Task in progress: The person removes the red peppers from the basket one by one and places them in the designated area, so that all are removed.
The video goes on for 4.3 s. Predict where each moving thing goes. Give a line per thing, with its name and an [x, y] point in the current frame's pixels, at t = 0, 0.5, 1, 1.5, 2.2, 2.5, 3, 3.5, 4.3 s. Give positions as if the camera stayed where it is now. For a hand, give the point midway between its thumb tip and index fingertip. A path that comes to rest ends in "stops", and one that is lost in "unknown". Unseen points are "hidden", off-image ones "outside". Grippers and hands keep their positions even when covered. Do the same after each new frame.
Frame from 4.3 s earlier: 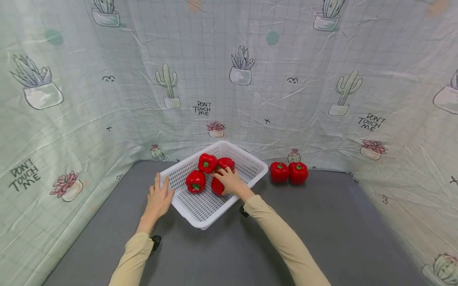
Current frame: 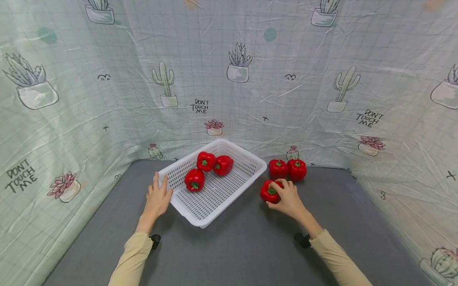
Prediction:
red bell pepper: [270, 191] [274, 191] [278, 188] [280, 188] stops
right hand: [267, 197] [272, 198] [277, 194] [279, 192] [279, 188] [279, 187] [275, 187] [262, 180] [230, 162]

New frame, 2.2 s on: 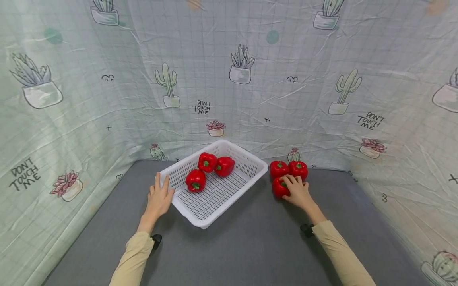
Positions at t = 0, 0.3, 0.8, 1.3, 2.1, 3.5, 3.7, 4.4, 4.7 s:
right hand: [280, 189] [280, 188] [276, 188] [263, 181] [232, 162] [189, 164] [187, 171] [192, 184] [192, 185]

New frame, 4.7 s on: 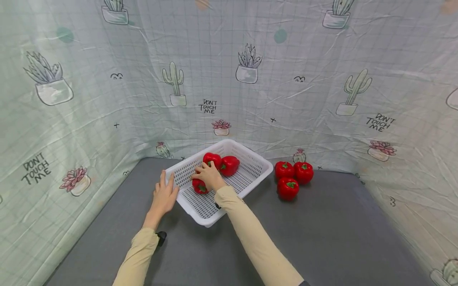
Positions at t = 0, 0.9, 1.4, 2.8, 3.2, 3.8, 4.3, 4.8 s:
red bell pepper: [200, 184] [199, 184] [196, 182] [204, 169] [211, 173] [233, 183] [248, 188] [265, 194]
right hand: [197, 184] [196, 183] [192, 181] [197, 169] [204, 174] [225, 186] [238, 190] [257, 195]

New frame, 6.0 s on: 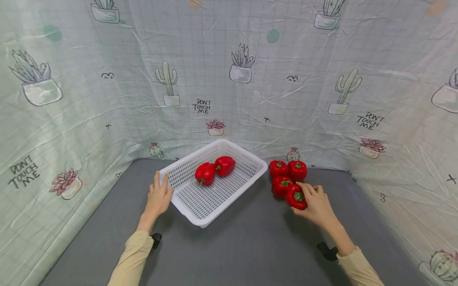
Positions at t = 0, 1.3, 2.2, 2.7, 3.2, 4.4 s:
red bell pepper: [297, 197] [302, 190] stops
right hand: [294, 197] [299, 190] [302, 191] [300, 188] [301, 187] [275, 174]

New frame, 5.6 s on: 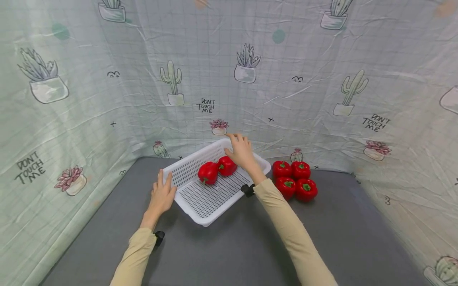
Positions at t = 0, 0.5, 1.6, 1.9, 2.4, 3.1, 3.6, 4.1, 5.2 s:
red bell pepper: [208, 173] [208, 173] [207, 175] [207, 174] [206, 178] [207, 179] [204, 179] [202, 171] [213, 159]
right hand: [224, 142] [215, 142] [198, 170] [200, 176] [204, 177] [203, 179] [201, 177] [197, 171] [209, 160]

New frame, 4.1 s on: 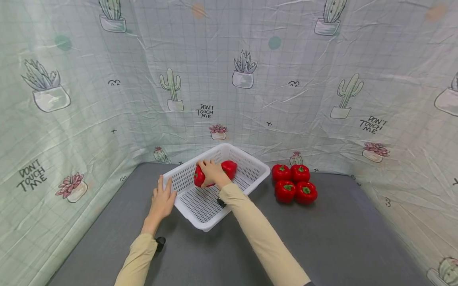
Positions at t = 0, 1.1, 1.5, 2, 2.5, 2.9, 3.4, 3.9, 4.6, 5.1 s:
red bell pepper: [202, 176] [212, 163] [222, 171] [240, 186] [260, 199] [268, 205] [278, 207] [284, 205] [289, 207] [289, 206]
right hand: [197, 175] [208, 164] [220, 171] [237, 186] [255, 201] [265, 206] [276, 209] [281, 207] [285, 208] [285, 207]

